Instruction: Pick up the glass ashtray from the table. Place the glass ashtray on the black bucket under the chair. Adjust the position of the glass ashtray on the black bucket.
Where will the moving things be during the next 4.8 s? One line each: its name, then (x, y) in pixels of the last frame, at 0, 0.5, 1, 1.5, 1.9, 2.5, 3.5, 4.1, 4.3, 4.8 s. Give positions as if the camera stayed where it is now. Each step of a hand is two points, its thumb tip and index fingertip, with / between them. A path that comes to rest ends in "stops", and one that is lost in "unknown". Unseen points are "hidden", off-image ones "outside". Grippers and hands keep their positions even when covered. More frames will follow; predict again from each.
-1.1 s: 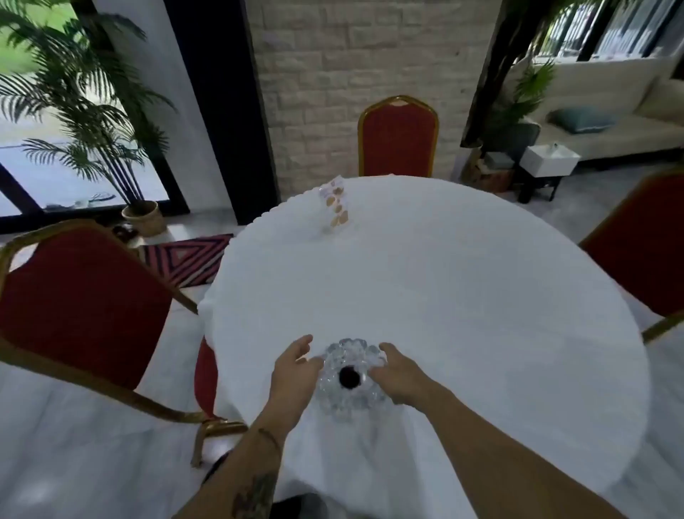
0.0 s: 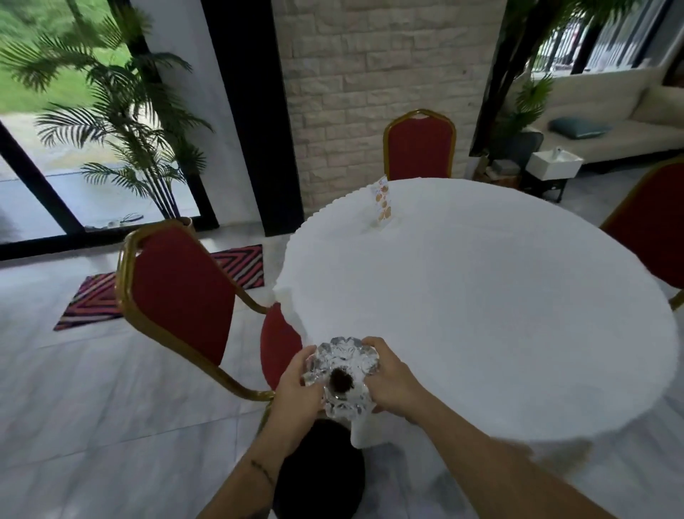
clear glass ashtray: (341, 377) (256, 454) (284, 457) (296, 448) (296, 454) (301, 471) (298, 467) (302, 465) (299, 468) (285, 458)
left hand: (333, 377)/(327, 347) (241, 460)/(247, 426) (269, 462)/(275, 428) (279, 447)/(282, 434) (281, 463)/(287, 436) (287, 482)/(296, 462) (281, 475)/(295, 456) (288, 467)/(292, 452) (281, 464)/(285, 450) (266, 453)/(271, 440)
right hand: (373, 378)/(357, 345) (279, 445)/(276, 398) (315, 450)/(299, 425) (313, 441)/(307, 424) (316, 452)/(304, 442) (320, 473)/(308, 464) (313, 464)/(307, 459) (322, 457)/(310, 441) (318, 458)/(308, 442) (302, 446)/(299, 427)

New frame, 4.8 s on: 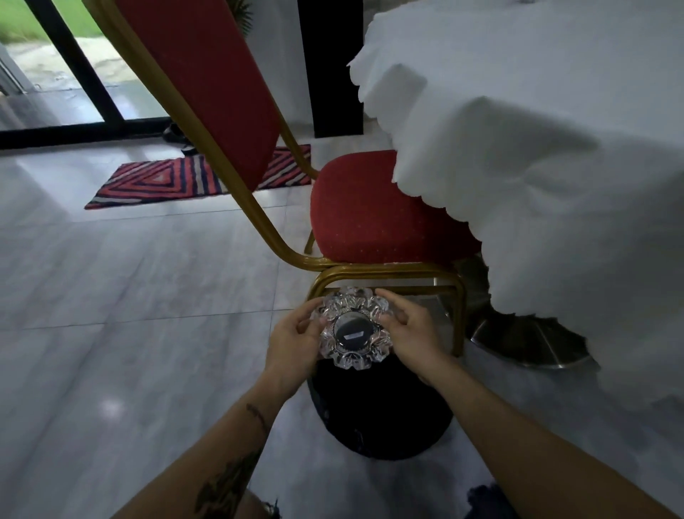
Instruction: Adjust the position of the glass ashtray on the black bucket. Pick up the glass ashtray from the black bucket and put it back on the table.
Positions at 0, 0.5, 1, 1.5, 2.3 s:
clear glass ashtray: (353, 329) (319, 137) hidden outside outside
left hand: (323, 316)/(331, 298) (239, 115)/(251, 51) outside outside outside
right hand: (381, 316)/(375, 290) (399, 106)/(371, 84) unknown

